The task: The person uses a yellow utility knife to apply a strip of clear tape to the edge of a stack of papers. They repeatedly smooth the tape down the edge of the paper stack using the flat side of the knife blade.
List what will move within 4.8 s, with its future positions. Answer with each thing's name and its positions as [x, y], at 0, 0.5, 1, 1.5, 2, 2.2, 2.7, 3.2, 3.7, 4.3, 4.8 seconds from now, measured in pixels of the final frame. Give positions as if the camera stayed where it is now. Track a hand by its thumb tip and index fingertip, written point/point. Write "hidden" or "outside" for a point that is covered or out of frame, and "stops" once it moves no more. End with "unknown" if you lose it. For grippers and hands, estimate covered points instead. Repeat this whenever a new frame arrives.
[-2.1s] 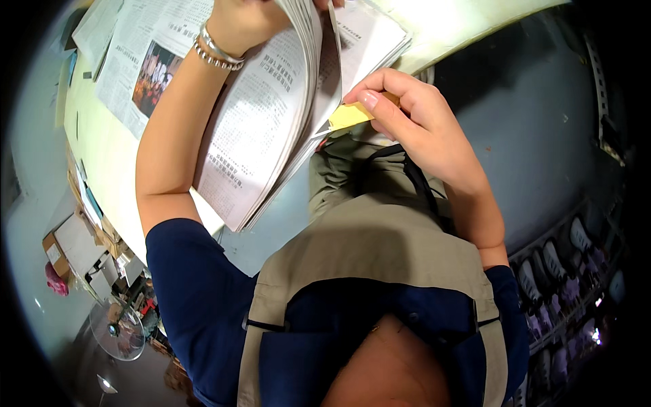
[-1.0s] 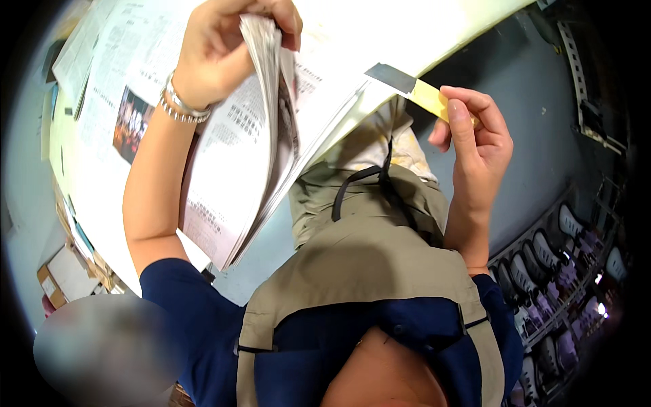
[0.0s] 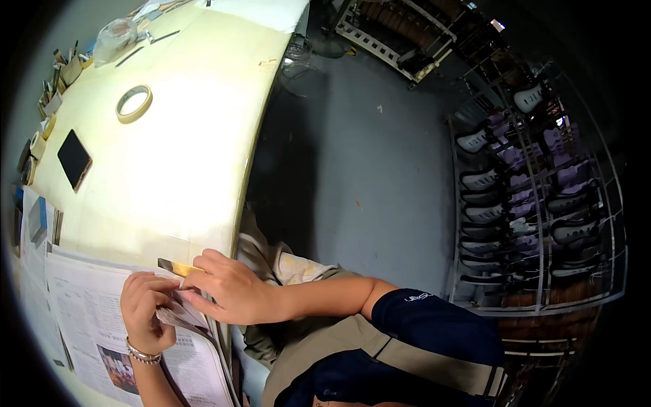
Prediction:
yellow utility knife: [183, 270] [180, 266] [183, 264] [217, 223] [212, 243] [206, 239] [202, 264] [206, 281] [219, 324] [251, 392] [235, 245]
stack of newspaper sheets: [181, 364] [179, 355] [179, 354] [173, 358] [172, 354] [173, 354] [180, 358] [183, 362] [176, 362] [175, 363] [175, 352]
left hand: [169, 318]/[163, 307] [168, 316]/[164, 308] [168, 317]/[166, 308] [168, 316]/[166, 306] [170, 314]/[167, 305] [170, 314]/[168, 304] [172, 313]/[174, 302] [172, 312]/[172, 300] [157, 286]/[152, 287] [150, 281]/[150, 275] [171, 306]/[167, 296]
right hand: [195, 292]/[192, 284] [186, 293]/[192, 287] [188, 292]/[199, 286] [228, 214]/[220, 211] [211, 220]/[212, 229] [199, 219]/[201, 231] [193, 248]/[197, 254] [198, 263]/[204, 270] [212, 312]/[217, 316] [251, 383]/[250, 383] [248, 234]/[241, 232]

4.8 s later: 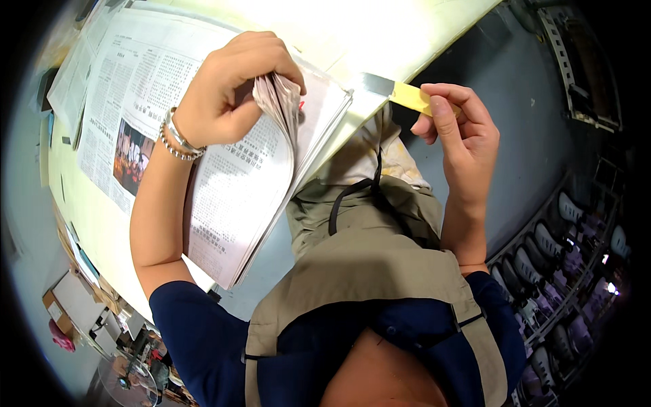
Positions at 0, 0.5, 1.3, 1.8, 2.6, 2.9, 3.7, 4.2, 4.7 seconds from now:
yellow utility knife: [406, 96] [412, 77] [335, 68] [398, 63] [372, 71] [353, 90] [355, 99] [341, 119] [261, 239]
stack of newspaper sheets: [226, 171] [227, 169] [220, 173] [223, 170] [231, 168] [227, 172] [230, 172] [229, 175] [205, 209]
left hand: [268, 108]/[269, 94] [281, 139]/[257, 104] [281, 142]/[254, 104] [271, 168]/[259, 106] [267, 114]/[272, 100] [264, 110]/[267, 99] [274, 99]/[277, 96] [279, 105]/[274, 93] [242, 52]/[234, 57]
right hand: [434, 99]/[422, 89] [436, 91]/[418, 81] [321, 104]/[330, 106] [436, 53]/[412, 48] [378, 45]/[367, 62] [367, 65]/[352, 77] [369, 75]/[354, 86] [354, 97]/[339, 104] [271, 237]/[268, 232]

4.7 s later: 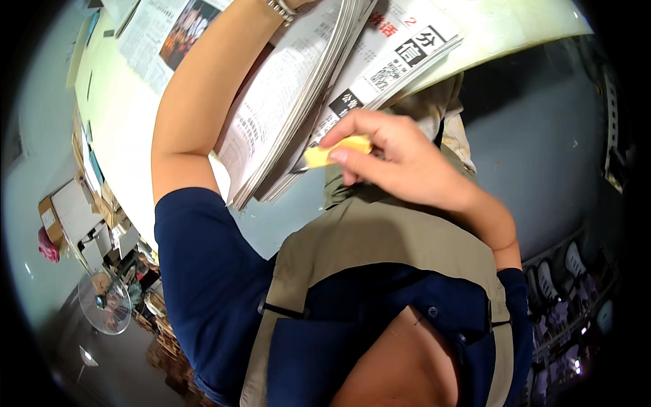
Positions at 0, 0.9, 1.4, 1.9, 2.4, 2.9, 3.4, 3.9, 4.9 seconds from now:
yellow utility knife: [321, 155] [501, 69] [494, 65] [492, 35] [464, 32] [467, 18] [450, 13] [509, 28] [464, 42]
stack of newspaper sheets: [273, 97] [328, 57] [334, 55] [345, 47] [337, 51] [320, 58] [322, 56] [329, 50] [328, 57]
left hand: outside [402, 18]/[376, 10] [388, 29]/[384, 12] [414, 62]/[372, 10] [408, 55]/[377, 11] [388, 43]/[375, 10] [404, 62]/[375, 10] [394, 65]/[373, 13] [396, 54]/[387, 13]
right hand: [336, 154]/[330, 150] [524, 82]/[514, 72] [514, 77]/[504, 67] [508, 70]/[498, 55] [424, 66]/[457, 48] [432, 45]/[447, 44] [416, 41]/[433, 44] [537, 33]/[517, 23] [489, 29]/[467, 33]

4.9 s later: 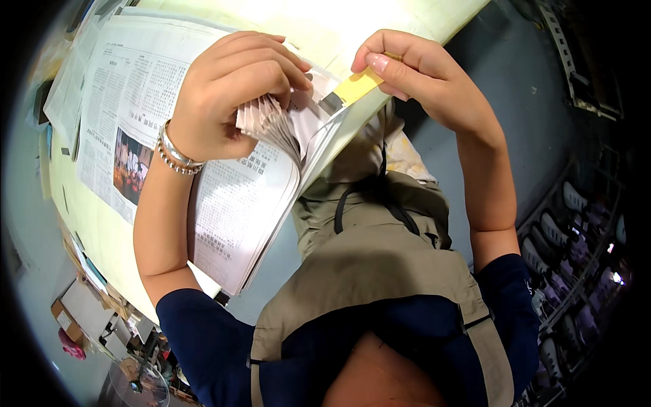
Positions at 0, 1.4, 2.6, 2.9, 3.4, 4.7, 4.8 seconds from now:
yellow utility knife: [354, 89] [287, 211] [401, 95] [400, 96] [351, 64] [405, 90] [405, 89]
stack of newspaper sheets: [228, 181] [218, 201] [234, 176] stops
left hand: [284, 147]/[264, 103] [276, 68]/[254, 59] [286, 132]/[266, 103] [291, 131]/[259, 109] [284, 118]/[266, 109] [287, 136]/[266, 113] [287, 135]/[266, 114]
right hand: [374, 61]/[357, 73] [296, 200]/[290, 200] [426, 97]/[416, 88] [424, 99]/[414, 89] [362, 99]/[355, 81] [443, 95]/[421, 87] [442, 94]/[422, 86]

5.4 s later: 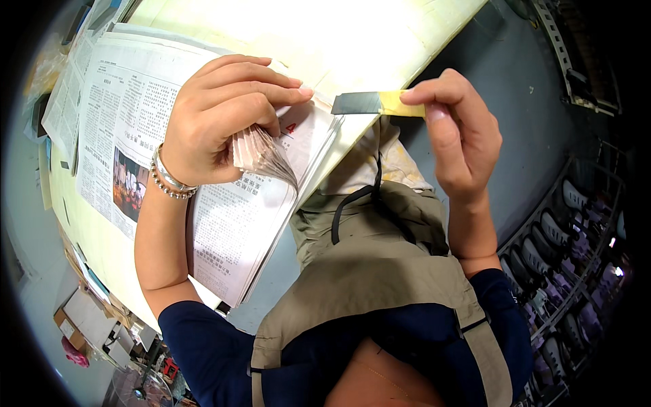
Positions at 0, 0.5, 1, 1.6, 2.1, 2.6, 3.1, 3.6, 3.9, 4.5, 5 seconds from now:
yellow utility knife: [392, 104] [341, 90] [305, 105] [318, 133] [269, 257] [315, 259] [384, 112] [349, 77] [318, 87] [327, 80] [379, 76]
stack of newspaper sheets: [224, 197] [242, 207] [218, 197] [228, 206] [209, 231] [209, 215] [220, 194] stops
left hand: [279, 158]/[257, 134] [273, 162]/[247, 116] [232, 131]/[221, 111] [251, 132]/[268, 101] [210, 80]/[219, 83] [247, 105]/[250, 98] [274, 137]/[245, 113] [261, 134]/[253, 121] [275, 144]/[244, 127] [276, 146]/[245, 129] [277, 151]/[249, 130]
right hand: [431, 104]/[409, 96] [355, 76]/[330, 76] [326, 100]/[292, 104] [333, 120]/[320, 118] [283, 251]/[273, 251] [334, 254]/[320, 252] [410, 121]/[397, 113] [345, 130]/[346, 105] [304, 134]/[310, 123] [319, 112]/[327, 113] [409, 56]/[386, 60]

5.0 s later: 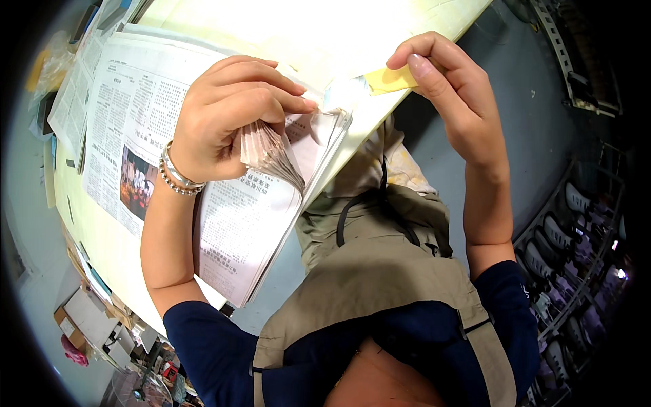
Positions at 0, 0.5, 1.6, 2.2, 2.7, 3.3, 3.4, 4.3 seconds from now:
yellow utility knife: [386, 80] [363, 84] [350, 115] [292, 230] [330, 244] [371, 80] [383, 81] [398, 113]
stack of newspaper sheets: [231, 195] [233, 193] [236, 197] [224, 221] [226, 206] [240, 191] stops
left hand: [288, 152]/[261, 131] [269, 146]/[272, 126] [269, 115]/[278, 111] [257, 112]/[240, 98] [283, 127]/[259, 110] [286, 140]/[263, 124] [280, 147]/[256, 126] [284, 138]/[255, 135]
right hand: [413, 62]/[391, 66] [379, 58]/[365, 71] [356, 92]/[342, 103] [300, 220]/[292, 223] [345, 237]/[332, 238] [403, 109]/[379, 89] [416, 105]/[394, 82] [443, 123]/[417, 111]

